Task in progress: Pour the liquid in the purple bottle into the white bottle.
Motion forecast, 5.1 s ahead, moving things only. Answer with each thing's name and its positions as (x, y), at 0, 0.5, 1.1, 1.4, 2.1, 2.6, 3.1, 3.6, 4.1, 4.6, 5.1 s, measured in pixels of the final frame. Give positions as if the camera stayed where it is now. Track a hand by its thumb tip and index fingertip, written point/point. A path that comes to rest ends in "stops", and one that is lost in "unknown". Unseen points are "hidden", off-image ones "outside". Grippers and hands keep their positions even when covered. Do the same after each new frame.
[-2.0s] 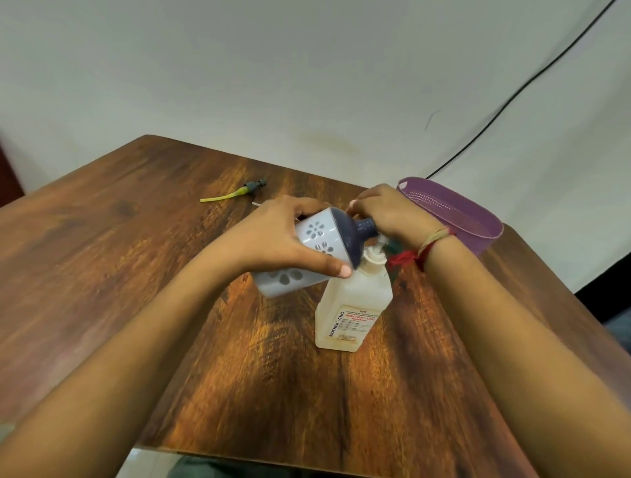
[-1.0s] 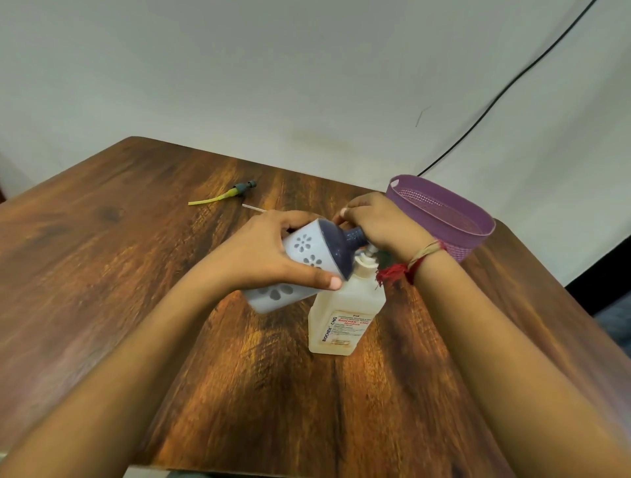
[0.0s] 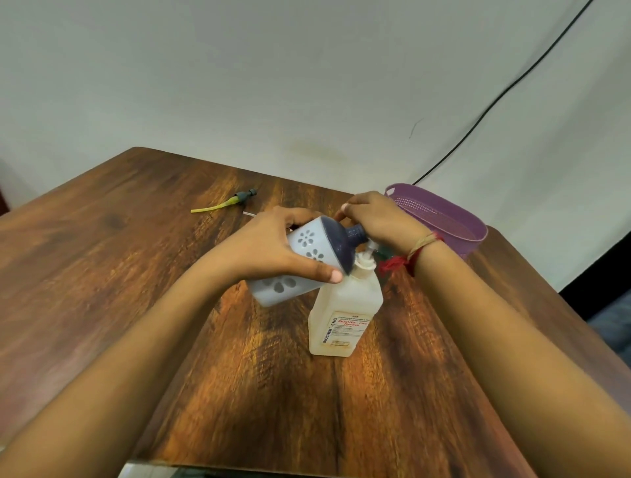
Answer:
lavender flower-patterned bottle with dark purple top: (306, 260) (304, 265) (304, 268) (307, 266) (308, 268) (305, 278) (318, 277) (316, 270) stops
left hand: (342, 276)/(338, 235) (340, 281)/(335, 243) (340, 284)/(336, 245) (343, 280)/(337, 242) (349, 279)/(342, 238) (346, 287)/(335, 245) (358, 284)/(342, 241) (353, 295)/(335, 229) (351, 291)/(332, 219) stops
right hand: (344, 209)/(333, 224) (345, 213)/(332, 227) (348, 219)/(330, 226) (349, 216)/(332, 223) (393, 163)/(352, 196) (392, 215)/(340, 254) (368, 203)/(331, 240) (378, 217)/(336, 233) (362, 217)/(326, 233) (390, 213)/(343, 230) (374, 219)/(361, 217)

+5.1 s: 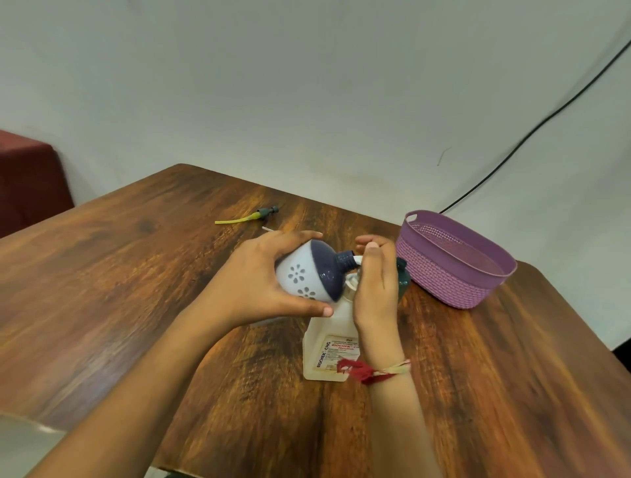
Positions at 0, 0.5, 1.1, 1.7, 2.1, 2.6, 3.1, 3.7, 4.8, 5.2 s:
right hand: (369, 238)/(357, 235) (369, 247)/(371, 228) (370, 249)/(373, 228) (374, 248)/(392, 215) (376, 228)/(365, 223) (349, 202)/(336, 205) (346, 240)/(341, 205) (349, 243)/(334, 214) (353, 247)/(344, 213) (348, 244)/(335, 217)

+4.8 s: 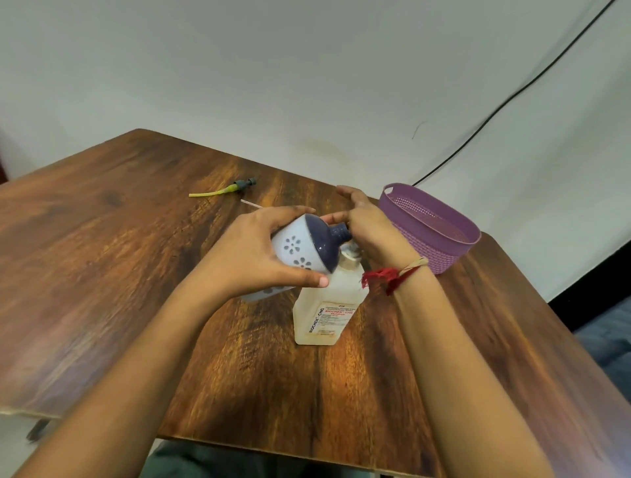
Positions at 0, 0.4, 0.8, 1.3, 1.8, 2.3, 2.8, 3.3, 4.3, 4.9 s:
right hand: (343, 220)/(334, 186) (339, 217)/(325, 190) (334, 221)/(313, 199) (337, 223)/(318, 201) (334, 226)/(315, 206) (334, 221)/(314, 210) (334, 221)/(310, 214) (342, 216)/(316, 207) (336, 222)/(314, 213) (333, 212)/(315, 202)

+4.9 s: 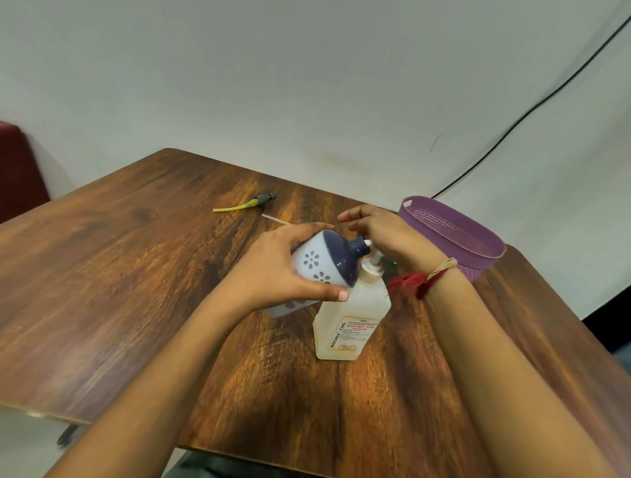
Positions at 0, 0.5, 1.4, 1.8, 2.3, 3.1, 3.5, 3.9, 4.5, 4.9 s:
right hand: (355, 228)/(337, 218) (359, 226)/(339, 215) (358, 237)/(334, 225) (355, 236)/(335, 222) (354, 239)/(333, 228) (354, 242)/(330, 234) (355, 240)/(333, 232) (352, 237)/(335, 225) (361, 235)/(339, 221) (360, 229)/(341, 215)

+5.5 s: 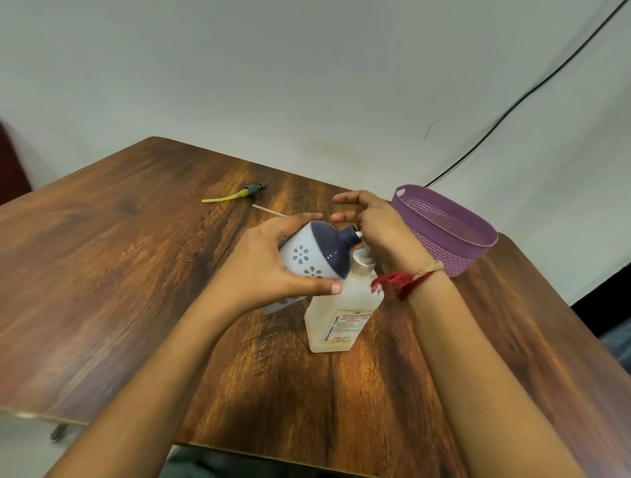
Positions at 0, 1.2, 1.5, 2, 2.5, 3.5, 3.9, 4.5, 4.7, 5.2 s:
right hand: (357, 221)/(334, 202) (357, 215)/(343, 199) (355, 214)/(338, 198) (358, 219)/(336, 210) (350, 223)/(328, 217) (347, 222)/(328, 208) (349, 222)/(331, 210) (349, 225)/(329, 216) stops

